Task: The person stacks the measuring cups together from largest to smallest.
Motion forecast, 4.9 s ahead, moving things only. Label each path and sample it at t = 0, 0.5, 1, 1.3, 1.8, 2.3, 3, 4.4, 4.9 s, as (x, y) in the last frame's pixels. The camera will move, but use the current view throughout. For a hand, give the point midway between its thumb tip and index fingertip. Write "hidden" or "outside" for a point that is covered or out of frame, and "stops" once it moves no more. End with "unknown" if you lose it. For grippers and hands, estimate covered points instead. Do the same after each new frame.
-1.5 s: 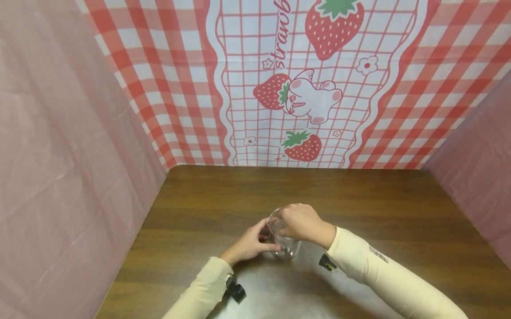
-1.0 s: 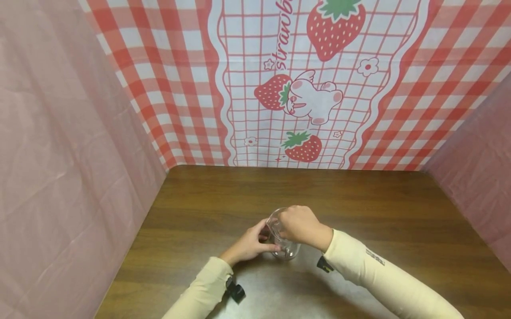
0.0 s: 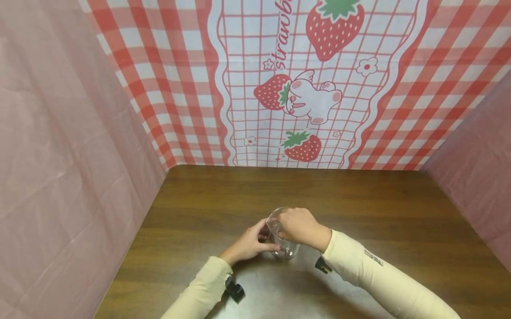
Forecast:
right hand: (281, 228) (281, 229) (280, 228) (278, 225) (283, 221) (288, 214) (295, 211) (298, 225) (297, 232)

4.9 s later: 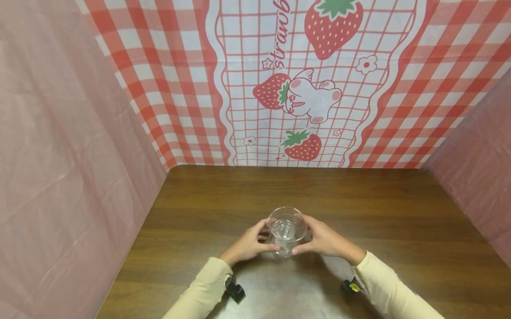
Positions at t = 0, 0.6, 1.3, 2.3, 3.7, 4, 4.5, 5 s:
large clear measuring cup: (286, 231) (286, 231) (286, 231) (287, 232) (287, 211) stops
small clear measuring cup: (284, 236) (284, 236) (284, 235) (285, 236) (285, 215) stops
left hand: (282, 233) (282, 233) (283, 232) (284, 233) (284, 211) stops
right hand: (298, 232) (296, 233) (296, 233) (296, 234) (296, 210) stops

